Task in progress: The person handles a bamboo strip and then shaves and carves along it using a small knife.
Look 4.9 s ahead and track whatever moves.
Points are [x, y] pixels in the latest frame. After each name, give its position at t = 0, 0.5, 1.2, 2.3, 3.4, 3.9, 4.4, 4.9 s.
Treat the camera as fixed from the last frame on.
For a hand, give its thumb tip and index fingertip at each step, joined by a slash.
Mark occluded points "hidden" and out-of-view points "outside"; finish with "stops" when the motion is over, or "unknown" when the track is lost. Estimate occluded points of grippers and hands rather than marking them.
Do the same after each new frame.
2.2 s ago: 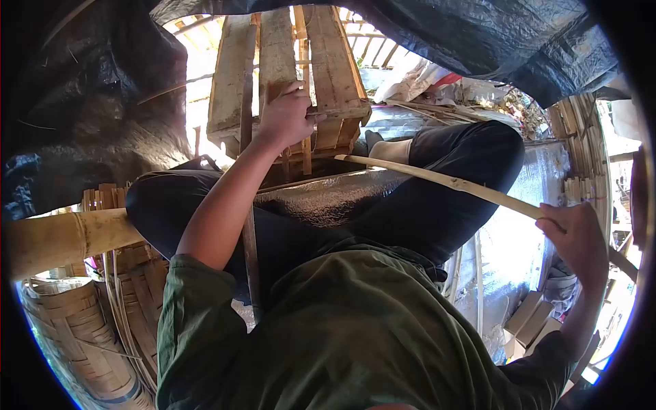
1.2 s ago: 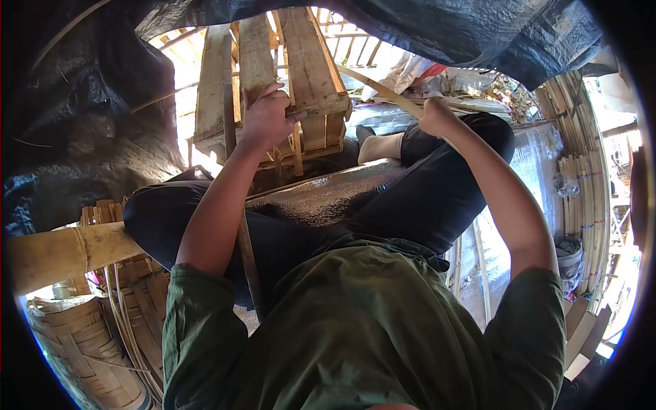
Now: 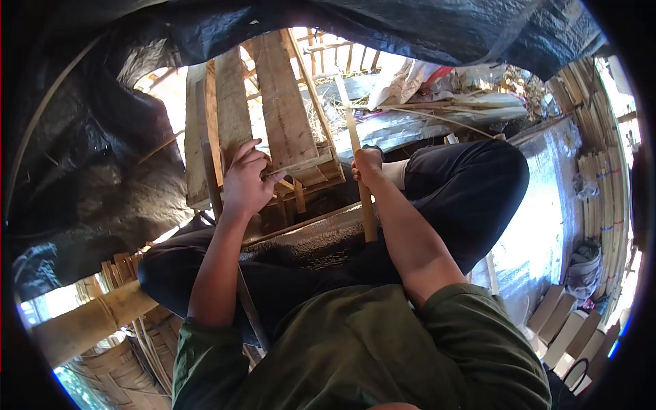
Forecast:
pale bamboo strip: [358, 154] [346, 146] [344, 151] [350, 196] [361, 166] [356, 174] [364, 181] [370, 192]
bamboo strip with a node: [220, 215] [221, 202] hidden [221, 221] [211, 208] stops
right hand: [356, 154]/[354, 158] [351, 154]/[348, 158] [342, 164]/[344, 168] [354, 214]/[350, 215] [364, 179]/[362, 186] [362, 191]/[359, 195] [371, 198]/[368, 201] [377, 202]/[370, 215]

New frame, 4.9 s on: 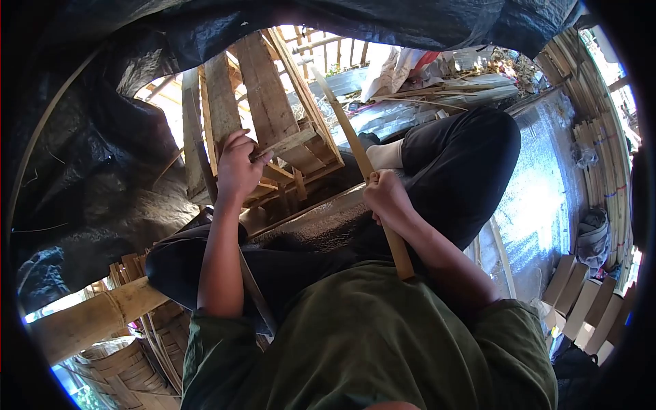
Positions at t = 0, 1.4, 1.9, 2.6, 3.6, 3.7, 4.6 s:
pale bamboo strip: [364, 164] [380, 138] [348, 133] [344, 107] [330, 108] [328, 103] [330, 181]
bamboo strip with a node: [213, 195] [217, 202] [217, 200] [218, 201] [216, 183] [219, 185] [225, 170]
slatted wooden crate: [256, 121] [251, 125] [246, 125] [248, 124] [248, 103] stops
left hand: [268, 156]/[255, 154] [273, 154]/[256, 154] [272, 154]/[256, 152] [273, 155]/[257, 151] [275, 157]/[264, 151] [278, 158]/[267, 151] [288, 163]/[277, 139]
right hand: [371, 172]/[367, 187] [381, 144]/[381, 160] [349, 147]/[352, 157] [346, 122]/[346, 129] [333, 137]/[331, 136] [333, 135]/[330, 135] [342, 92]/[334, 99]

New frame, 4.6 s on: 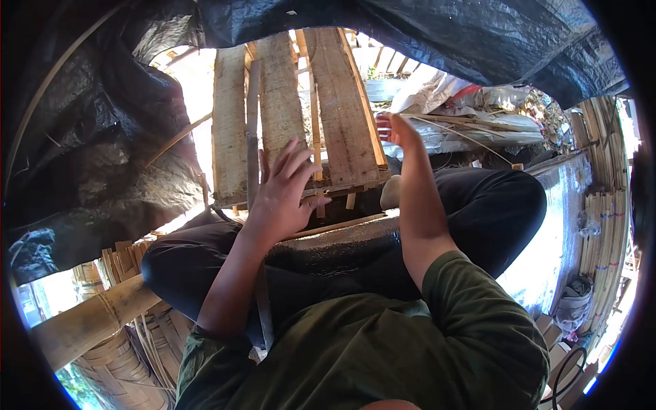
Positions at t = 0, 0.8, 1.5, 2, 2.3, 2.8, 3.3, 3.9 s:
bamboo strip with a node: [253, 195] [261, 233] [250, 230] [248, 230] [248, 230] hidden hidden [255, 234]
slatted wooden crate: [295, 121] [292, 133] [285, 127] [283, 128] [282, 129] hidden hidden [283, 135]
left hand: [327, 203]/[319, 172] [269, 184]/[258, 147] [252, 184]/[246, 148] unknown
right hand: [385, 113]/[374, 118] [375, 92]/[380, 105] [370, 152]/[362, 159] [368, 169]/[364, 178] [353, 206]/[361, 210] [313, 213]/[324, 218] [315, 209]/[328, 207] [322, 214]/[337, 207]

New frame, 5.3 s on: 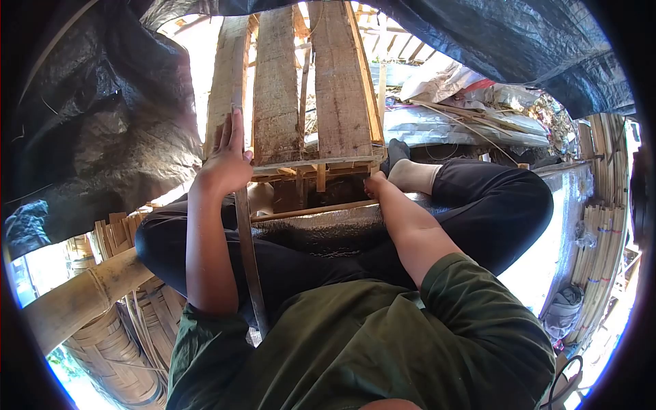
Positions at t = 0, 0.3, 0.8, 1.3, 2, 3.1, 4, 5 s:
pale bamboo strip: [381, 102] [381, 95] [382, 105] [388, 108] [396, 107] [440, 187] [415, 164] [372, 121]
right hand: [363, 179]/[364, 181] [365, 184]/[365, 184] [367, 183]/[367, 187] [386, 158]/[388, 151] [388, 127]/[388, 132] [450, 234]/[446, 246] [415, 188]/[415, 205] [384, 154]/[385, 152]

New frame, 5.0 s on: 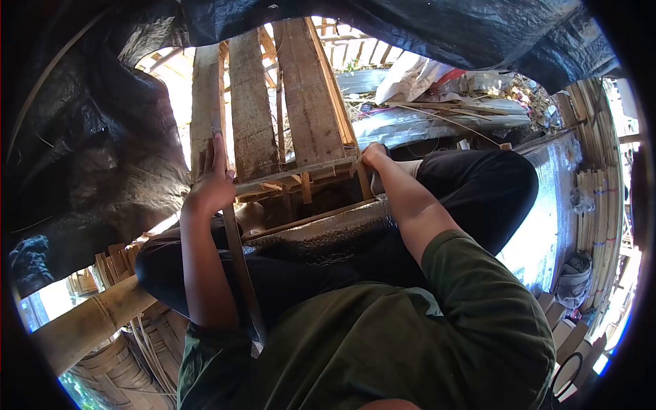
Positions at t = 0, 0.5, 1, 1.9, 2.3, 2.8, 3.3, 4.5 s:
pale bamboo strip: [347, 128] [346, 132] [348, 132] [334, 195] [334, 195] hidden hidden hidden
bamboo strip with a node: hidden hidden hidden [231, 218] [228, 227] [264, 187] [277, 190] [207, 122]
small pink-handled knife: hidden hidden hidden hidden hidden [505, 216] [514, 193] [213, 16]
right hand: [364, 159]/[364, 157] [345, 158]/[343, 159] [353, 150]/[348, 154] [375, 60]/[381, 77] [396, 100]/[403, 105] [521, 194]/[521, 200] [514, 185]/[507, 194] [216, 57]/[245, 51]

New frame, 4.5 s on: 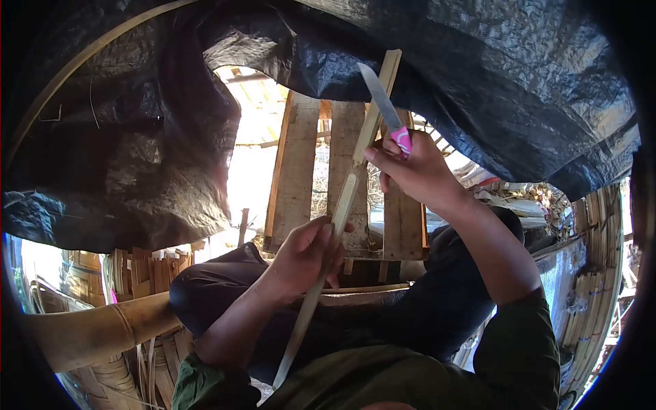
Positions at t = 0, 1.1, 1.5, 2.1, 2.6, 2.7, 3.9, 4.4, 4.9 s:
bamboo strip with a node: [341, 210] [336, 229] [353, 235] [354, 242] [355, 239] [356, 236] [362, 230] [365, 230] [337, 220]
small pink-handled knife: [391, 116] [366, 207] [359, 228] hidden hidden hidden [395, 190] [390, 184] [363, 153]
left hand: [334, 222]/[352, 227] [336, 245]/[335, 241] [349, 252]/[342, 257] [353, 255]/[344, 257] [350, 255]/[346, 253] [352, 251]/[347, 249] [361, 241]/[355, 243] [361, 244]/[357, 250] [344, 223]/[347, 223]
right hand: [369, 152]/[399, 162] [375, 203]/[387, 211] [370, 236]/[382, 232] [390, 208]/[397, 206] [392, 192]/[404, 191] [388, 200]/[400, 197] [396, 197]/[407, 195] [389, 194]/[405, 202] [358, 163]/[379, 178]

